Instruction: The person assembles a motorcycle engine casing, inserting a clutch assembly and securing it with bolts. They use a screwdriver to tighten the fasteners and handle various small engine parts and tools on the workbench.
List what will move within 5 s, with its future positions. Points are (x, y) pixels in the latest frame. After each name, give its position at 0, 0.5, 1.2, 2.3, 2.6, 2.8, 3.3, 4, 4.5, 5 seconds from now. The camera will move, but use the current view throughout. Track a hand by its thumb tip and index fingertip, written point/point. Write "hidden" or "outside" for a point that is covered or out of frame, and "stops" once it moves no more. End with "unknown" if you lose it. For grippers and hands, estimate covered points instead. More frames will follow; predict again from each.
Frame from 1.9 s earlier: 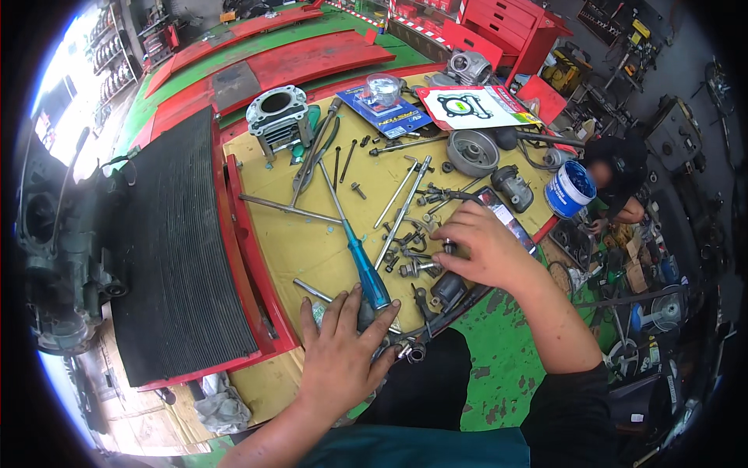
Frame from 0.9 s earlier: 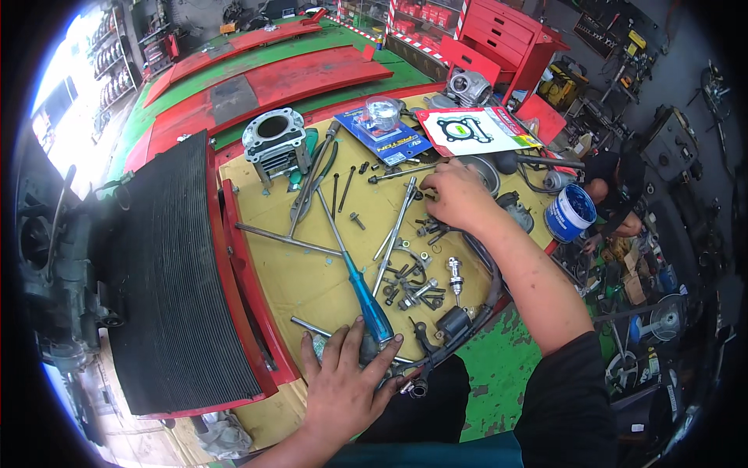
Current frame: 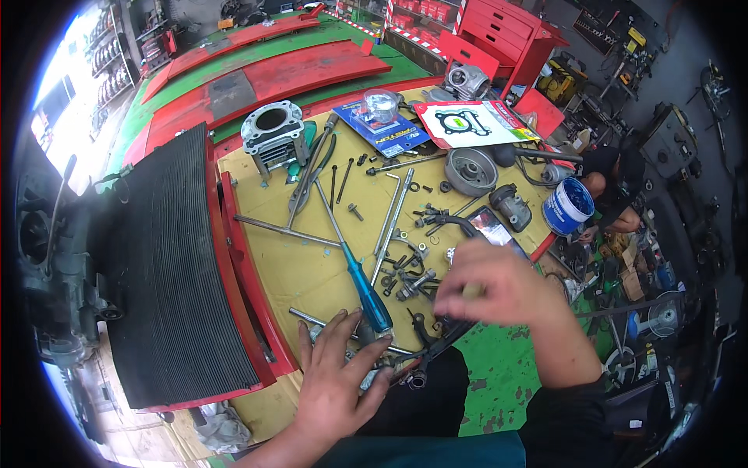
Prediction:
silver sealant tube: (318, 336) (318, 336) (318, 336) (318, 336) (318, 336) (318, 336) (322, 354) (317, 288) stops
grey-white rag: (221, 428) (221, 428) (221, 428) (222, 421) (210, 408) (211, 417) (215, 413) (214, 414) (214, 417) hidden
small metal nut: (420, 257) (389, 379) (380, 426) hidden hidden hidden hidden hidden hidden hidden
left hand: (389, 378)/(384, 340) (385, 387)/(387, 365) (373, 424)/(377, 406) (230, 444)/(230, 439) (239, 439)/(239, 434) (241, 440)/(240, 438) (254, 440)/(249, 435) (244, 433)/(241, 419) (237, 431)/(234, 418) (240, 437)/(233, 420)
right hand: (438, 306)/(443, 292) (410, 385)/(403, 373) (394, 411)/(385, 381) (397, 385)/(399, 374) (470, 306)/(473, 295) (444, 321)/(455, 305) (333, 368)/(352, 346) (398, 224)/(413, 209) (471, 229)/(476, 199) (445, 292)/(443, 276)

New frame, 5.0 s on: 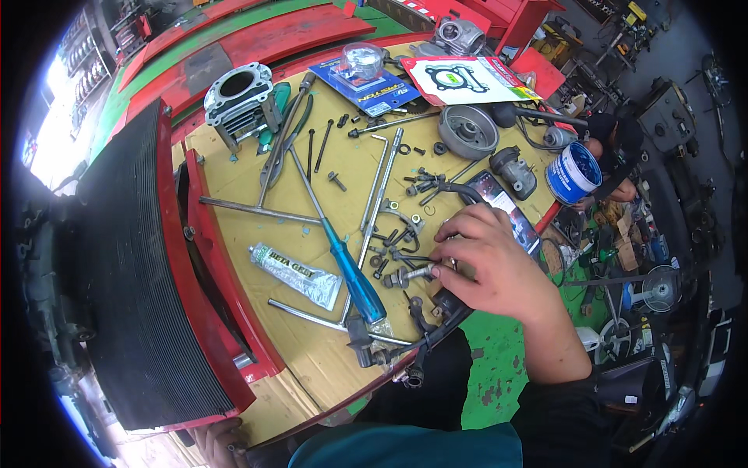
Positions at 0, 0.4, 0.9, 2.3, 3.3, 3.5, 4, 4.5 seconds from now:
long silver hex key: (375, 183) (375, 183) (375, 183) (375, 183) (375, 183) (375, 183) (367, 221) (386, 183)
thick silver bolt with nut: (408, 276) (408, 276) (408, 276) (411, 271) (400, 296) stops
chrome T-handle socket wrench: (374, 213) (374, 213) (374, 213) (374, 213) (374, 213) (374, 213) (355, 217) (351, 208)
left hand: (237, 439)/(228, 420) (239, 448)/(235, 433) stops
right hand: (444, 271)/(442, 254) (456, 205)/(459, 171) (459, 181)/(455, 165) (436, 282)/(433, 267) (422, 278)/(421, 262) (409, 231)/(392, 217) (377, 207)/(359, 204) (406, 220)/(392, 209)

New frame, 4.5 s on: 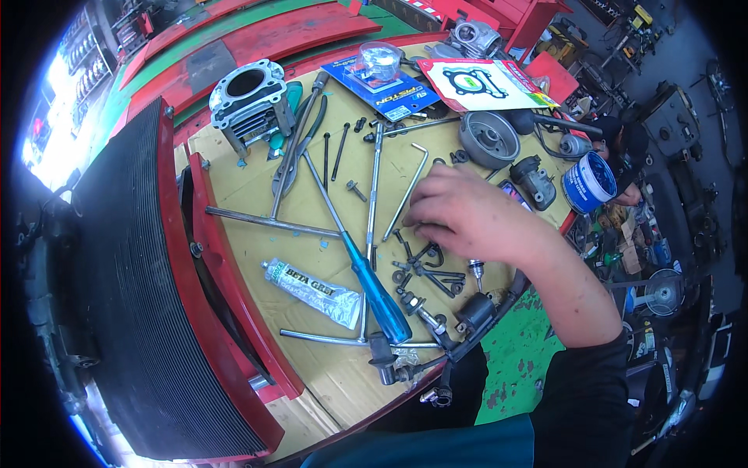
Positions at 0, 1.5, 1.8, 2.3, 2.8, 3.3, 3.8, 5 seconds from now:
round metal flywheel drum: (489, 139) (489, 139) (489, 139) (489, 139) (487, 131) (518, 128) (504, 132) hidden
left hand: outside/(249, 450) (255, 463)/(250, 448) (255, 459)/(248, 445) (256, 457)/(248, 443) (254, 459)/(246, 445) (257, 463)/(249, 448) (254, 462)/(252, 449) (273, 461)/(267, 461)
right hand: (428, 233)/(413, 221) (486, 208)/(483, 190) (492, 203)/(485, 177) (471, 189)/(481, 159) (469, 146)/(506, 114) (515, 131)/(527, 109) (496, 153)/(516, 113) (415, 295)/(416, 265)

